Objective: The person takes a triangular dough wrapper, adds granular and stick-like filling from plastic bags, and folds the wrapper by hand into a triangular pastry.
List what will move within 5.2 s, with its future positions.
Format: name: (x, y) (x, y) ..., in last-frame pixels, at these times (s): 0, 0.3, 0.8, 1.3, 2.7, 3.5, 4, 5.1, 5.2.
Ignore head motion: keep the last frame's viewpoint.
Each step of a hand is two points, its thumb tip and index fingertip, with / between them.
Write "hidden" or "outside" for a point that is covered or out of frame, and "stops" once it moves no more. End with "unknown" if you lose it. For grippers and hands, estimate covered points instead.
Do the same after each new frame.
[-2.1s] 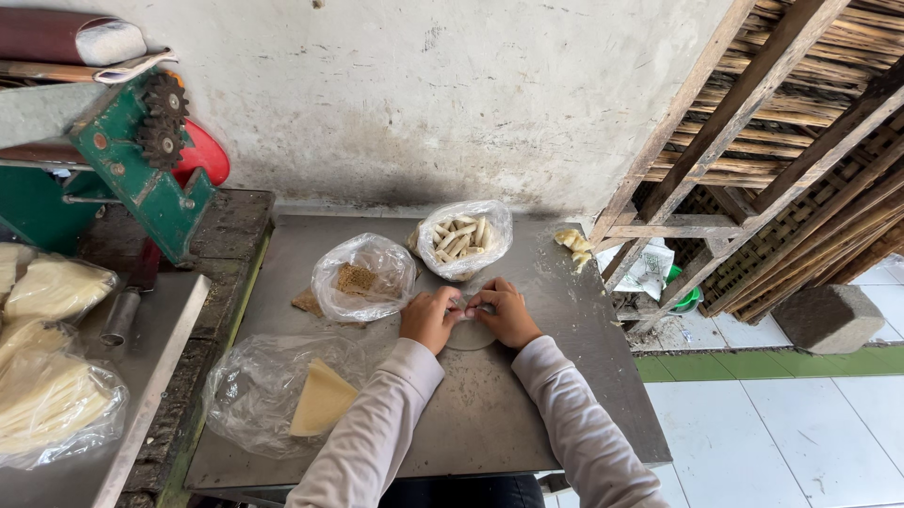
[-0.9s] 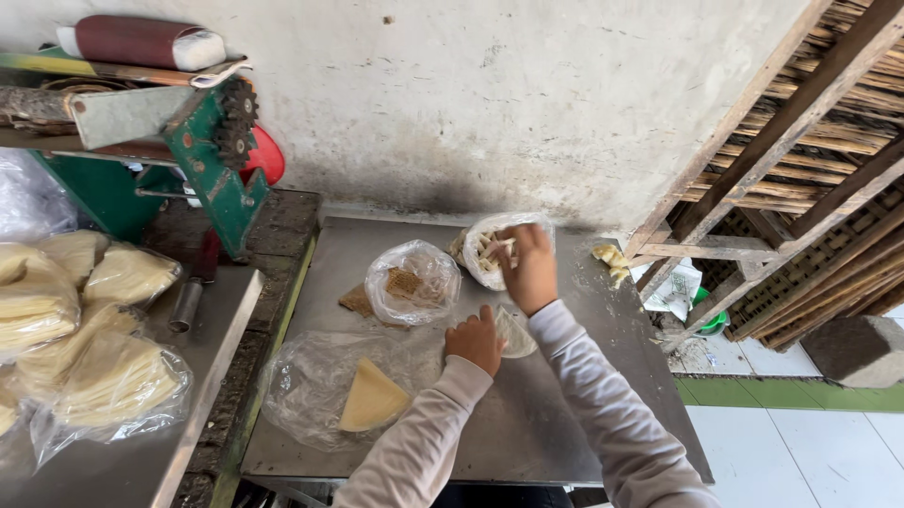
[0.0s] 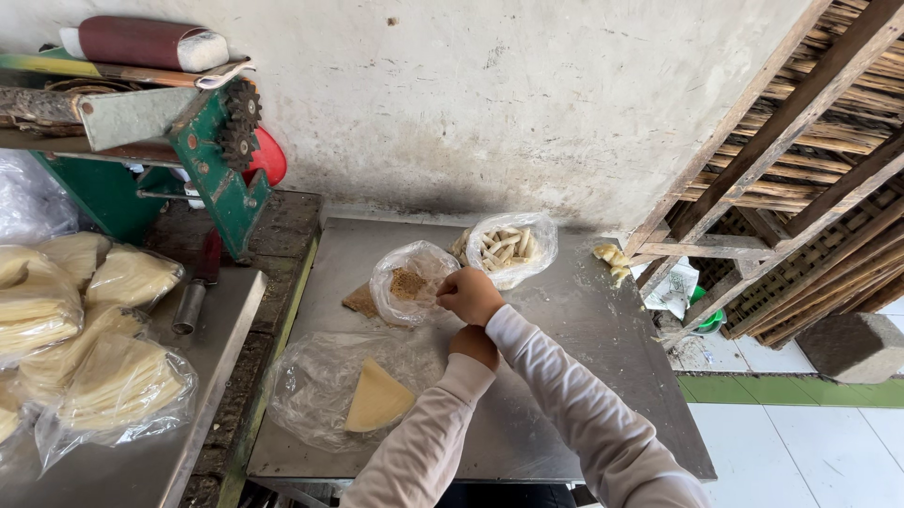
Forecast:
small metal spoon: (424, 292) (428, 293) (492, 290) (528, 344) hidden hidden hidden hidden hidden
thin triangular dough wrapper: (516, 336) (516, 336) (516, 336) (516, 336) (511, 332) (510, 322) (514, 326) (511, 318) (510, 317)
left hand: (489, 346)/(487, 343) (493, 342)/(484, 330) (487, 339)/(483, 311) (483, 336)/(478, 308) (501, 338)/(488, 306) (499, 337)/(491, 306) (503, 338)/(510, 317) (504, 333)/(500, 314) (502, 331)/(493, 309)
right hand: (440, 300)/(440, 296) (447, 296)/(445, 294) (528, 299)/(523, 298) (556, 349)/(551, 343) (537, 323)/(539, 320) (515, 346)/(512, 340) (510, 364)/(509, 340) (511, 331)/(515, 332) (510, 331)/(517, 334)

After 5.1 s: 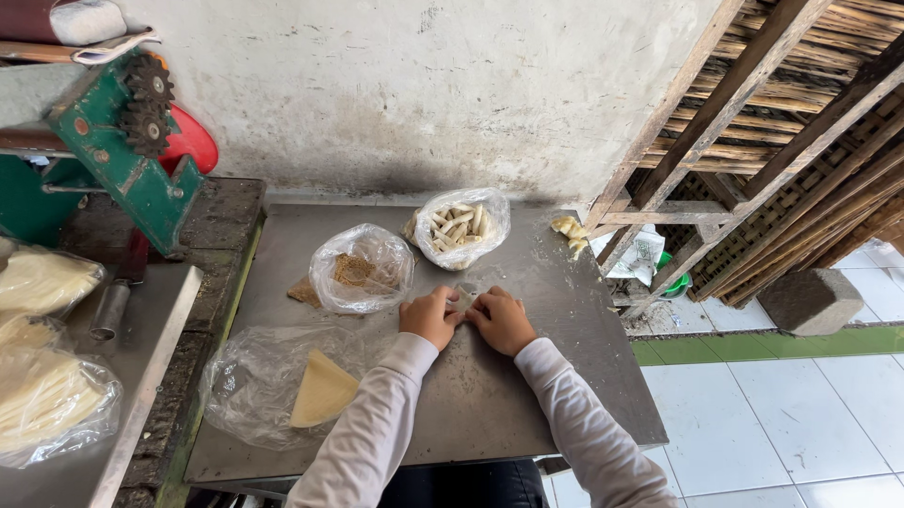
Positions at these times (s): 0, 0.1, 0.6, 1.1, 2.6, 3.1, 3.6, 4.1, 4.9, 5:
thin triangular dough wrapper: (465, 301) (464, 299) (459, 297) (460, 292) (456, 291) (478, 267) hidden hidden hidden hidden
small stack of triangular dough wrappers: hidden hidden hidden hidden hidden hidden hidden (305, 381) (315, 374) (322, 368)
left hand: (462, 316)/(457, 296) (460, 314)/(450, 291) (457, 307)/(448, 287) (456, 298)/(446, 282) (450, 296)/(451, 280) (416, 342)/(403, 318) (320, 414)/(280, 381) (297, 413)/(274, 386) (294, 400)/(255, 380) (291, 396)/(259, 377)
right hand: (469, 313)/(473, 313) (468, 313)/(476, 315) (468, 308)/(472, 304) (466, 301)/(469, 295) (461, 302)/(464, 294) (476, 270)/(487, 269) (401, 292)/(394, 282) (315, 427)/(305, 408) (322, 384)/(322, 377) (327, 363)/(325, 364)

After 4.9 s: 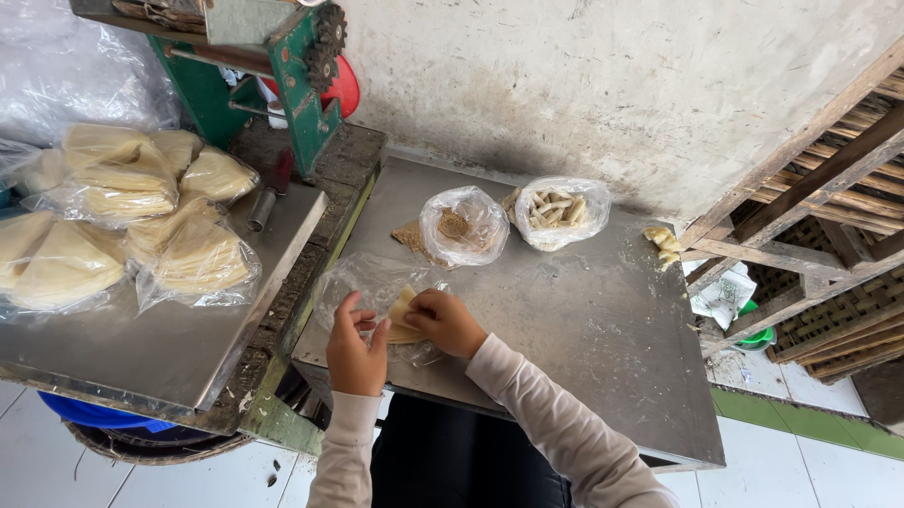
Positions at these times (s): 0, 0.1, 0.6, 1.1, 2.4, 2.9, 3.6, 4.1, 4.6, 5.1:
small stack of triangular dough wrappers: (404, 309) (410, 306) (463, 279) (519, 279) (522, 283) (512, 237) (520, 259) (536, 273) (509, 235) (553, 266)
left hand: (387, 323)/(360, 297) (388, 317)/(366, 294) (414, 274)/(374, 247) (432, 305)/(454, 278) (504, 256)/(533, 276) (503, 234)/(511, 224) (510, 252)/(521, 244) (513, 246)/(542, 260) (501, 233)/(508, 222) (506, 238)/(562, 252)
right hand: (409, 318)/(409, 313) (416, 303)/(413, 304) (490, 266)/(477, 265) (542, 262)/(526, 255) (538, 293)/(538, 284) (555, 287)/(543, 271) (534, 304)/(531, 280) (533, 301)/(536, 274) (565, 275)/(569, 262) (534, 284)/(552, 263)

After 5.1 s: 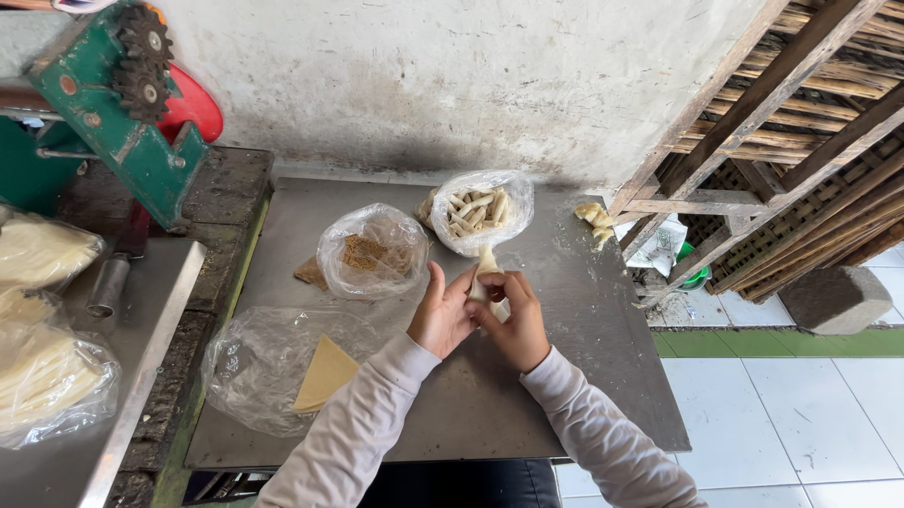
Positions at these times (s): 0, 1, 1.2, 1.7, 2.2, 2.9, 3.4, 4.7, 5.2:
small stack of triangular dough wrappers: (484, 282) (501, 294) (496, 294) (490, 292) (482, 300) (491, 303) (477, 286) (432, 259) (434, 260)
left hand: (425, 262)/(492, 262) (493, 304)/(478, 267) (489, 301)/(479, 273) (474, 286)/(481, 272) (474, 290)/(470, 274) (474, 286)/(490, 285) (470, 286)/(475, 273) (406, 256)/(413, 244) (406, 257)/(414, 245)
right hand: (468, 308)/(483, 279) (511, 280)/(500, 269) (515, 279)/(504, 268) (520, 279)/(509, 264) (508, 287)/(487, 279) (504, 288)/(497, 272) (470, 316)/(494, 287) (487, 321)/(474, 307) (492, 307)/(483, 292)

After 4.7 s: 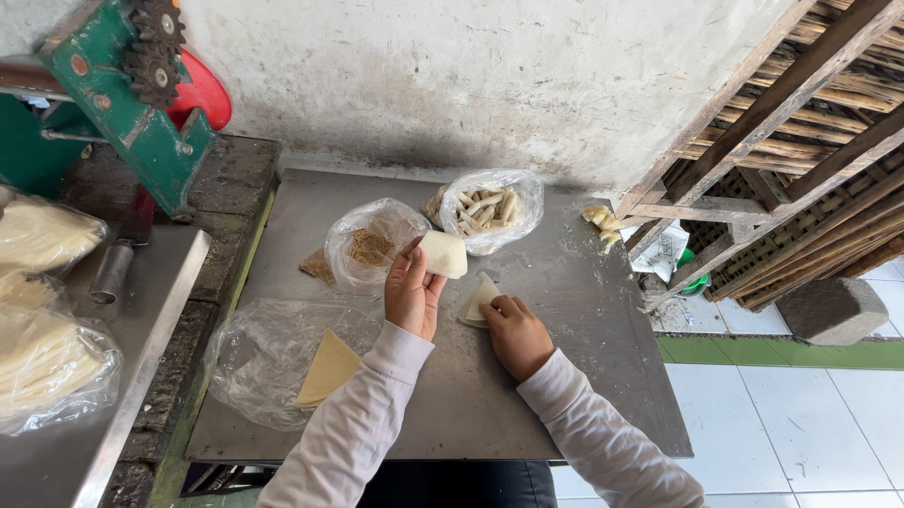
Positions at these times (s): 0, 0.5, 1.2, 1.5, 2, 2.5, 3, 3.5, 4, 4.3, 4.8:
small stack of triangular dough wrappers: (442, 255) (444, 257) (446, 258) (465, 271) (498, 278) (493, 285) (465, 313) (458, 279) (462, 302) (463, 305) (456, 297)
thin triangular dough wrapper: (480, 302) (479, 305) (481, 302) (499, 320) (499, 320) (499, 320) (499, 320) (499, 320) hidden hidden hidden
thin triangular dough wrapper: hidden hidden hidden hidden hidden hidden (521, 290) (504, 283) (492, 311) stops
left hand: (416, 252)/(423, 240) (416, 252)/(424, 240) (420, 253)/(427, 242) (441, 265)/(450, 255) (493, 293)/(497, 271) (494, 295)/(492, 270) (475, 275)/(481, 286) (478, 281)/(474, 260) (471, 316)/(466, 293) (470, 321)/(466, 297) (470, 306)/(454, 286)
right hand: (495, 320)/(483, 305) (501, 306)/(493, 290) (485, 323)/(478, 308) (494, 303)/(507, 289) (501, 297)/(502, 284) (517, 284)/(506, 285) (540, 278)/(526, 267) (513, 285)/(508, 276) (501, 317)/(511, 311) stops

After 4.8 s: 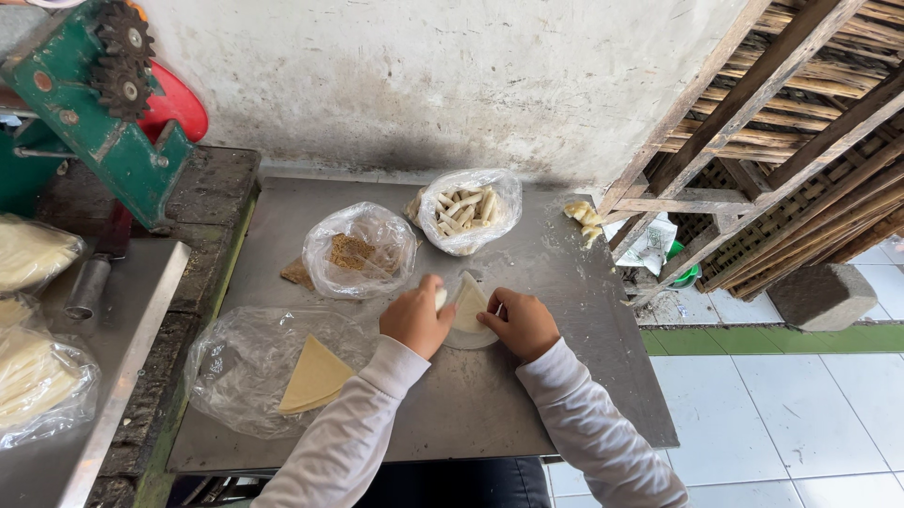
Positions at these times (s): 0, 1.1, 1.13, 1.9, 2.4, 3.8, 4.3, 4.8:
small stack of triangular dough wrappers: (439, 298) (465, 278) (467, 279) (475, 294) (473, 290) (435, 257) stops
thin triangular dough wrapper: (469, 315) (473, 338) (473, 338) (473, 338) (473, 338) (473, 338) hidden hidden
left hand: (453, 306)/(436, 287) (490, 303)/(484, 269) (493, 312)/(485, 272) (457, 287)/(471, 277) (452, 285)/(466, 274) (422, 263)/(417, 242) stops
right hand: (480, 317)/(494, 314) (505, 281)/(472, 295) (505, 280)/(474, 291) (489, 288)/(508, 270) (474, 307)/(477, 280) (507, 281)/(508, 273) (475, 333)/(466, 323) (455, 349)/(456, 334)

